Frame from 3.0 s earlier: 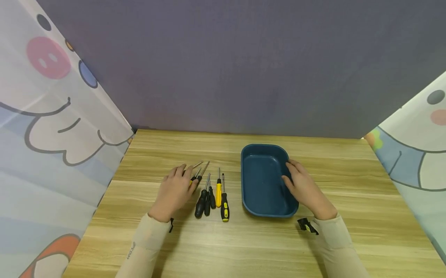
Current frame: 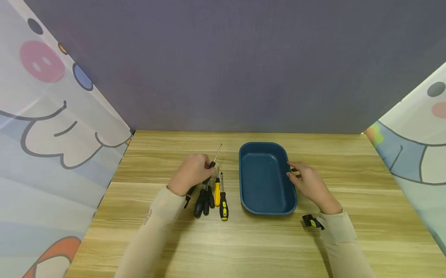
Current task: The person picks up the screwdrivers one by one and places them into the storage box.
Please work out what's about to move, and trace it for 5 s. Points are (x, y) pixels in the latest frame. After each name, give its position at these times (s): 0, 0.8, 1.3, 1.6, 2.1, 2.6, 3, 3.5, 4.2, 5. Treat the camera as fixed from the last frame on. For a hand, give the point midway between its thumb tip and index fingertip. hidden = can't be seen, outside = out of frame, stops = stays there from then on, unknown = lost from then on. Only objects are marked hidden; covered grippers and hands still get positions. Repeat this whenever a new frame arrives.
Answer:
black-handled screwdriver: (211, 165) (263, 162) (274, 165) (276, 169) (273, 174) (270, 181) stops
left hand: (210, 173) (260, 171) (274, 175) (275, 182) (276, 181) (258, 180) (224, 179) (212, 193) (219, 206) (224, 205)

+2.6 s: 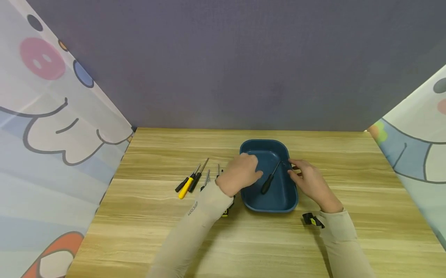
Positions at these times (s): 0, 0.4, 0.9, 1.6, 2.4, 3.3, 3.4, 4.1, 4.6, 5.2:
black screwdriver with yellow markings: (225, 214) (225, 214) (225, 214) (225, 214) (222, 200) (225, 190) (226, 187) (257, 165) (262, 176) (264, 176)
left hand: (258, 178) (224, 177) (212, 190) (220, 204) (224, 203) (226, 196) (226, 192) (260, 169) (272, 169) (273, 173)

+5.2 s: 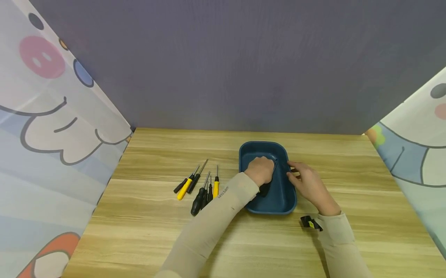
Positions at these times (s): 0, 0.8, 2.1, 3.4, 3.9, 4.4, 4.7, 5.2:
thick black-handled screwdriver: (199, 194) (199, 194) (199, 194) (200, 193) (200, 187) (217, 171) (239, 162) (265, 158)
left hand: (272, 175) (252, 176) (194, 197) (196, 207) (197, 201) (215, 182) (238, 171) (267, 165)

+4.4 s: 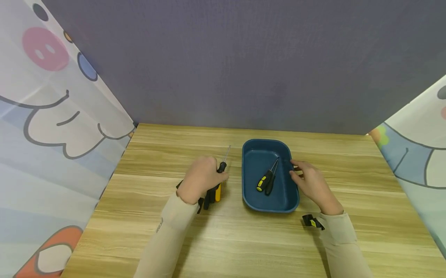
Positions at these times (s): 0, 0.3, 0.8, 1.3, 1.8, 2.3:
thick black-handled screwdriver: (221, 168) (243, 160) (269, 156) (270, 161) (269, 165) hidden
left hand: (219, 180) (242, 169) (271, 164) (271, 170) (269, 170) (266, 167)

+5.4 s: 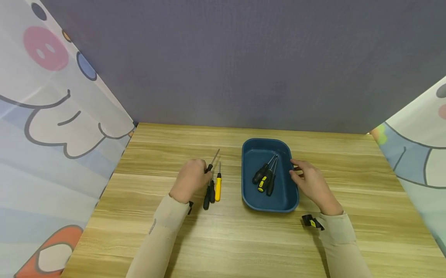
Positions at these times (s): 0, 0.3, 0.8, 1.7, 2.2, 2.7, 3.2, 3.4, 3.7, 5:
slim black-handled screwdriver: (209, 168) (221, 161) (250, 154) (270, 161) (270, 160) (259, 165) stops
left hand: (206, 178) (218, 172) (245, 163) (264, 166) (264, 165) (261, 164) (242, 171) (236, 173) (223, 181) (219, 186)

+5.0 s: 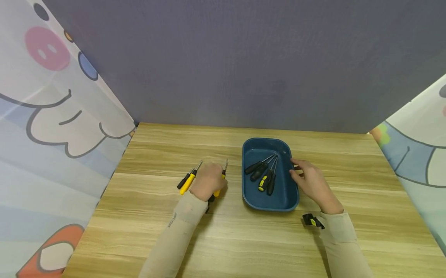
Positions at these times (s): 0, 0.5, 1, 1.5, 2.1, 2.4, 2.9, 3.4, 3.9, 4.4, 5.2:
yellow-handled screwdriver: (222, 179) (232, 165) (260, 161) (267, 169) (265, 175) (265, 171) stops
left hand: (220, 185) (231, 173) (260, 171) (270, 169) (271, 168) (270, 169) (250, 173) (219, 180) (195, 185) (186, 186) (194, 185)

